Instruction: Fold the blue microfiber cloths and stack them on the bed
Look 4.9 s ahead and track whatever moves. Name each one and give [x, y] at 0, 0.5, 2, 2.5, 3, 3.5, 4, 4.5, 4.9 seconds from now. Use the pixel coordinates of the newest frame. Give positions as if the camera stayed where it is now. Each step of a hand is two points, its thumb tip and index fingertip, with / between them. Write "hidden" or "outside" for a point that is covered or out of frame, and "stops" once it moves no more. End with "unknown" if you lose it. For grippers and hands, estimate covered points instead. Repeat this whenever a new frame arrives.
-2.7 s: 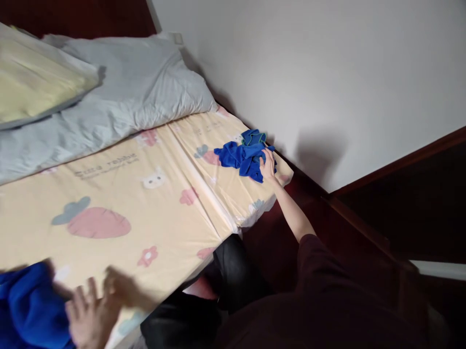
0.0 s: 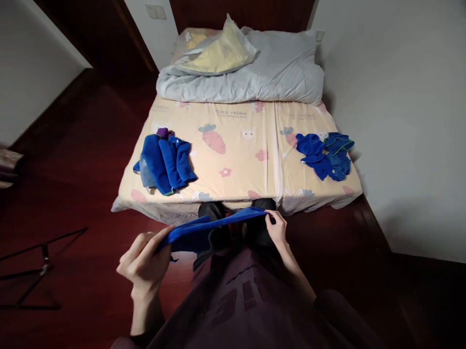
blue microfiber cloth: [208, 228] [233, 215] [244, 207] [249, 209] [254, 178] [254, 155] [251, 170] [252, 171] [253, 167]
left hand: [168, 231]/[172, 227] [160, 225]/[169, 219] [141, 206]/[144, 202] [150, 210]/[157, 209] [165, 149]/[169, 150] [180, 172]/[186, 168] [195, 195]/[199, 194] [204, 189]/[207, 186] [239, 177]/[238, 169]
right hand: [269, 215]/[264, 212] [303, 207]/[303, 207] [339, 203]/[333, 202] [348, 206]/[344, 204] [344, 159]/[339, 158] [325, 168]/[321, 164] [307, 192]/[302, 189] [297, 188]/[292, 183] [243, 176]/[239, 169]

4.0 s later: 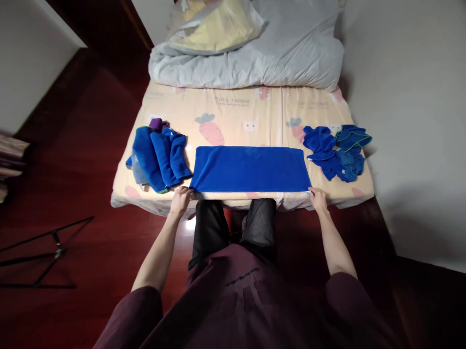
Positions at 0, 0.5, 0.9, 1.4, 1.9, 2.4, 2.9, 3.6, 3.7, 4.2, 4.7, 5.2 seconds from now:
left hand: [190, 194]/[195, 192] [199, 187]/[203, 184] [237, 175]/[236, 166] [229, 176]/[228, 166] [214, 173]/[209, 163] [203, 169]/[200, 161] [196, 170]/[195, 163] [197, 147]/[198, 148] [197, 146]/[198, 146] [206, 158]/[202, 151] [208, 156]/[202, 148] unknown
right hand: [311, 194]/[306, 190] [300, 189]/[295, 183] [242, 175]/[238, 166] [246, 176]/[245, 167] [289, 170]/[291, 162] [295, 170]/[297, 163] [295, 170]/[296, 163] [294, 171]/[296, 162] [294, 170]/[296, 162] [294, 169]/[296, 162] [300, 159]/[300, 159] [301, 151]/[304, 153]

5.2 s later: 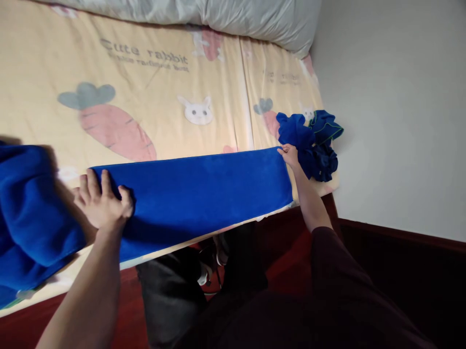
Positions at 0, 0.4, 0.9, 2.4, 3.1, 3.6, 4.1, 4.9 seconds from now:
right hand: [276, 148]/[279, 150] [259, 161]/[258, 150] [278, 146]/[279, 139] [287, 208]/[290, 195] [247, 260]/[249, 241] [235, 254]/[230, 241] [225, 241]/[223, 235] [224, 222]/[223, 224]

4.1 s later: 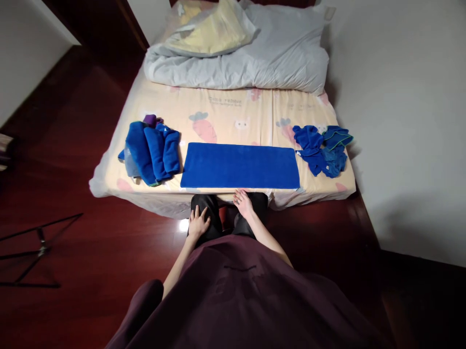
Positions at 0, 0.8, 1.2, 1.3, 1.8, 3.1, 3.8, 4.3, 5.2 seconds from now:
blue microfiber cloth: [241, 166] [241, 166] [241, 166] [241, 165] [241, 168] [241, 167] [242, 167] [243, 166] [268, 139]
left hand: [209, 217]/[206, 208] [208, 217]/[205, 208] [211, 206]/[212, 203] [225, 182]/[227, 181] [245, 151]/[248, 150] [248, 145]/[248, 144] [247, 144]/[249, 142] [247, 139]/[250, 136] [248, 90]/[247, 84]
right hand: [241, 192]/[241, 190] [243, 186]/[242, 186] [243, 187]/[242, 186] [245, 188]/[243, 186] [244, 190]/[243, 187] [245, 189]/[243, 186] [245, 191]/[244, 188] [246, 189]/[245, 189] [317, 145]/[312, 151]

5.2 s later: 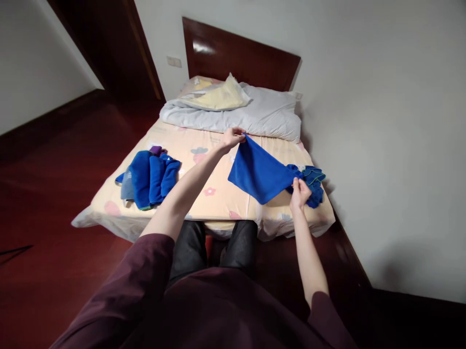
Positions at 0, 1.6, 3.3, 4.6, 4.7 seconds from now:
blue microfiber cloth: [258, 172] [233, 188] [224, 193] stops
right hand: [296, 178]/[293, 182] [284, 172]/[288, 171] [244, 213]/[249, 215] [242, 188]/[248, 191] [242, 185]/[248, 188]

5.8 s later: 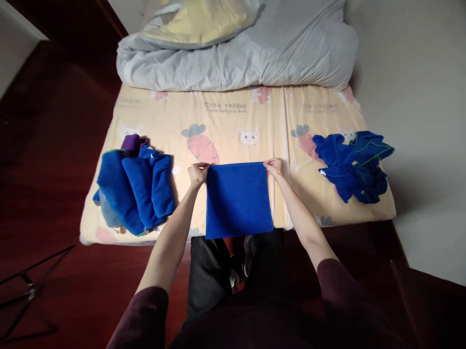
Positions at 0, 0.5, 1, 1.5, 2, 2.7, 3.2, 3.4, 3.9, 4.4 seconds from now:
left hand: [208, 166]/[209, 166] [210, 166]/[211, 163] [211, 170]/[213, 168] [232, 170]/[231, 160] [223, 173]/[217, 162] [213, 229]/[209, 214] [205, 231]/[208, 222] [204, 227]/[206, 223] [206, 224]/[207, 225] unknown
right hand: [261, 162]/[267, 163] [263, 162]/[263, 162] [260, 165]/[259, 164] [240, 171]/[238, 161] [250, 165]/[256, 155] [260, 216]/[261, 203] [271, 222]/[269, 215] [269, 220]/[268, 216] [268, 219]/[267, 219] [267, 219]/[268, 223]

